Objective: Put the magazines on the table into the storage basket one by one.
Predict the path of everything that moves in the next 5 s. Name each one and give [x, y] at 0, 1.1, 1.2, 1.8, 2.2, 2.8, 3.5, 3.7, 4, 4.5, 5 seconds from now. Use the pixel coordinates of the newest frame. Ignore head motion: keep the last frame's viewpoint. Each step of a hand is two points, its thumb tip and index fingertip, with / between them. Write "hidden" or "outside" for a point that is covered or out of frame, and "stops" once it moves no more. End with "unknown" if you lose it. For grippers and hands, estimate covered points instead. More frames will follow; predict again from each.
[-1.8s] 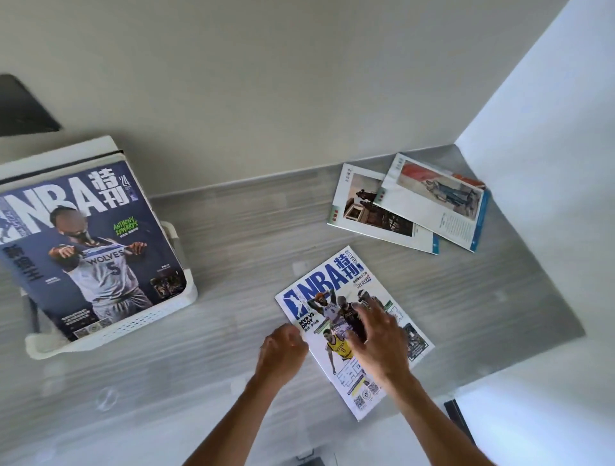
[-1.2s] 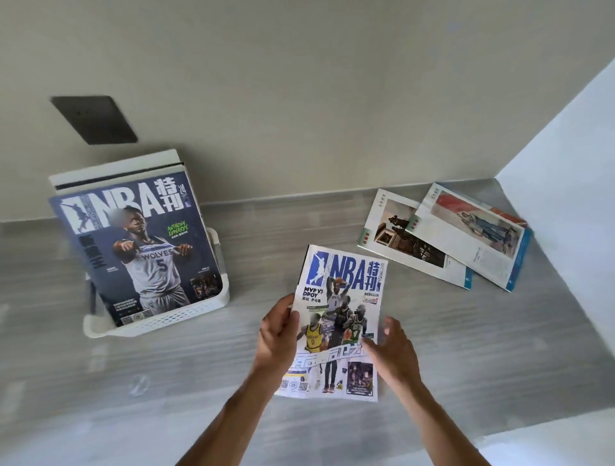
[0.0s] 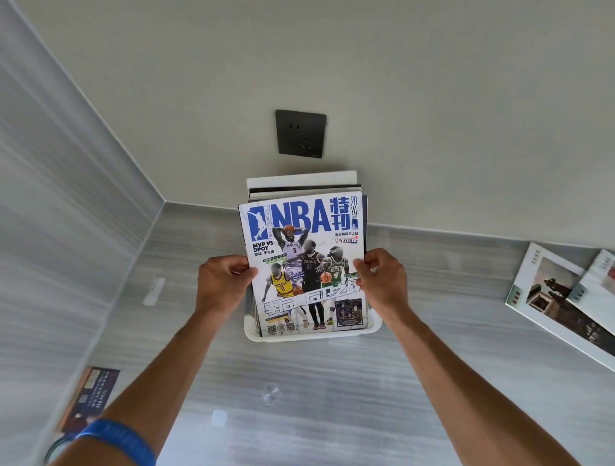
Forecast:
white NBA magazine with three players: [306, 264] [285, 263] [285, 263] [285, 263] [285, 263] [285, 263] [285, 263] [285, 263] [285, 263] [285, 263] hidden
red-calligraphy magazine with night street cover: outside outside outside [606, 345] [587, 348] [525, 411] [524, 370] [481, 336] [428, 327] [309, 247] [315, 278]
white perforated storage basket: [312, 331] [312, 331] [312, 331] [312, 331] [312, 331] [312, 331] [312, 331] [312, 331] [312, 331] [312, 331] [317, 346]
stack of magazines with dark blue NBA cover: [304, 184] [304, 184] [304, 184] [304, 184] [304, 184] [304, 184] [304, 184] [304, 184] [304, 184] [307, 189] [311, 195]
left hand: [255, 271]/[259, 264] [492, 381]/[479, 318] [491, 383]/[477, 319] [491, 381]/[479, 317] [489, 380]/[477, 320] [511, 431]/[516, 409] [514, 362]/[507, 344] [421, 348]/[432, 336] [372, 339]/[396, 332] [256, 262]/[259, 257] [258, 341]/[270, 311]
right hand: [356, 259]/[360, 262] [588, 350]/[603, 328] [579, 346]/[603, 328] [549, 373]/[568, 352] [557, 394]/[564, 386] [566, 417]/[584, 422] [551, 381]/[560, 357] [508, 365]/[512, 352] [465, 343]/[461, 342] [360, 264]/[354, 259] [358, 342]/[360, 352]

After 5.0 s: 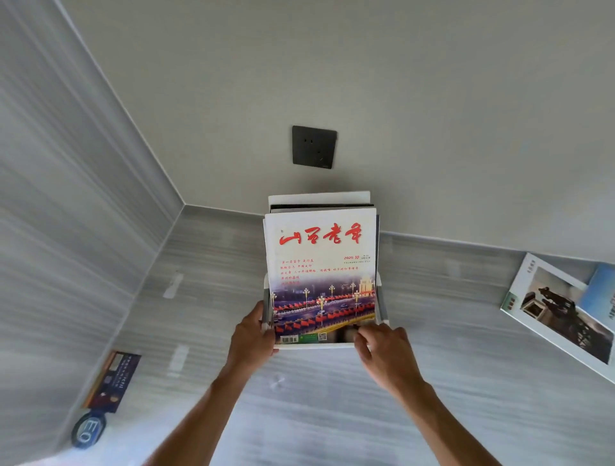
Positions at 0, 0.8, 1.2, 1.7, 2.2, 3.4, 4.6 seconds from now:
red-calligraphy magazine with night street cover: [322, 277] [361, 349] [364, 367] [354, 339] [335, 339] stops
red-calligraphy magazine with lotus cover: [567, 317] [567, 317] [567, 317] [567, 317] [567, 317] [510, 381] [369, 323]
white perforated storage basket: [322, 341] [347, 412] stops
stack of magazines with dark blue NBA cover: [320, 202] [357, 268] [360, 328] [345, 256] [310, 255] stops
left hand: [268, 332]/[280, 305] [346, 331]/[327, 303] [340, 372]/[319, 331] [338, 335]/[324, 300] [512, 358]/[502, 297] [536, 411]/[527, 373] [336, 346]/[345, 324]
right hand: [360, 336]/[361, 345] [390, 338]/[400, 310] [394, 378]/[390, 348] [383, 342]/[388, 309] [494, 395]/[506, 381] [585, 391]/[585, 362] [414, 338]/[425, 313]

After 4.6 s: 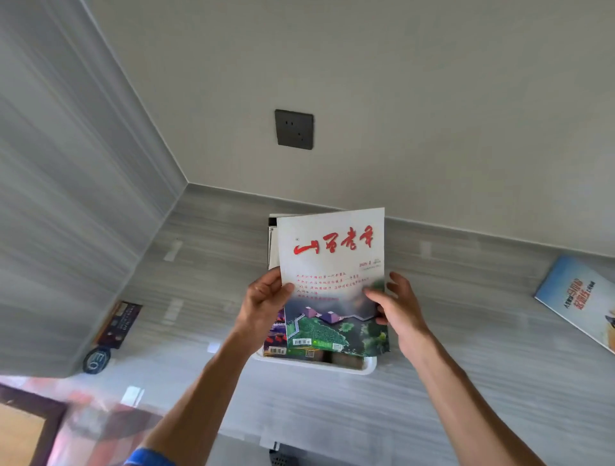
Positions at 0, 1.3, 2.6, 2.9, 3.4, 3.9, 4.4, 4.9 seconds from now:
red-calligraphy magazine with lotus cover: [333, 283] [302, 295] stops
small magazine with pink cover and blue-orange back: [581, 300] [581, 300] [500, 360] [509, 359] [472, 345] [458, 386] [444, 347] [324, 297]
left hand: [294, 289]/[300, 270] [458, 329]/[460, 293] [535, 380]/[524, 352] [563, 353]/[534, 334] [472, 354]/[483, 347] [438, 377]/[455, 371] [408, 355]/[419, 339] [279, 303]/[283, 289]
right hand: [364, 291]/[379, 273] [504, 377]/[502, 365] [570, 378]/[572, 366] [568, 374]/[576, 386] [479, 386]/[457, 361] [469, 431]/[455, 390] [485, 364]/[481, 362] [365, 304]/[362, 296]

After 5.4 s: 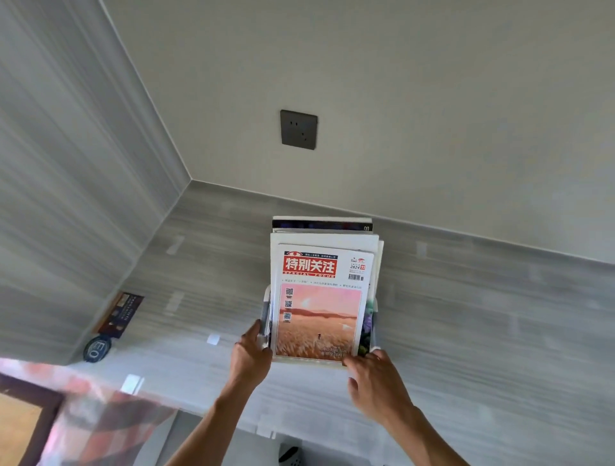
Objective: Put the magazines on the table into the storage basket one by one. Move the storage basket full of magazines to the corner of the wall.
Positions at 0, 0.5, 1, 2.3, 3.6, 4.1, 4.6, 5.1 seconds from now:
red-calligraphy magazine with lotus cover: [325, 241] [325, 241] [345, 305] hidden hidden hidden hidden hidden
small magazine with pink cover and blue-orange back: [321, 304] [349, 339] [350, 336] [361, 344] [112, 275] [78, 276] [70, 289] [72, 287]
white perforated storage basket: [319, 356] [346, 389] [346, 389] [346, 389] [134, 308] [111, 308] [115, 312] [115, 312]
stack of magazines with dark blue NBA cover: [322, 226] [347, 256] [345, 282] [360, 288] [101, 243] [61, 246] [51, 266] [56, 265]
left hand: [261, 351]/[274, 327] [317, 338]/[289, 292] [330, 336]/[303, 296] [358, 321]/[356, 270] [77, 271]/[34, 229] [30, 271]/outside [62, 329]/[14, 341] [60, 324]/[33, 319]
right hand: [351, 372]/[345, 364] [387, 323]/[401, 299] [378, 335]/[380, 300] [345, 393]/[339, 401] [159, 326]/[159, 314] [137, 305]/[138, 300] [107, 257]/[118, 229] [100, 266]/[82, 251]

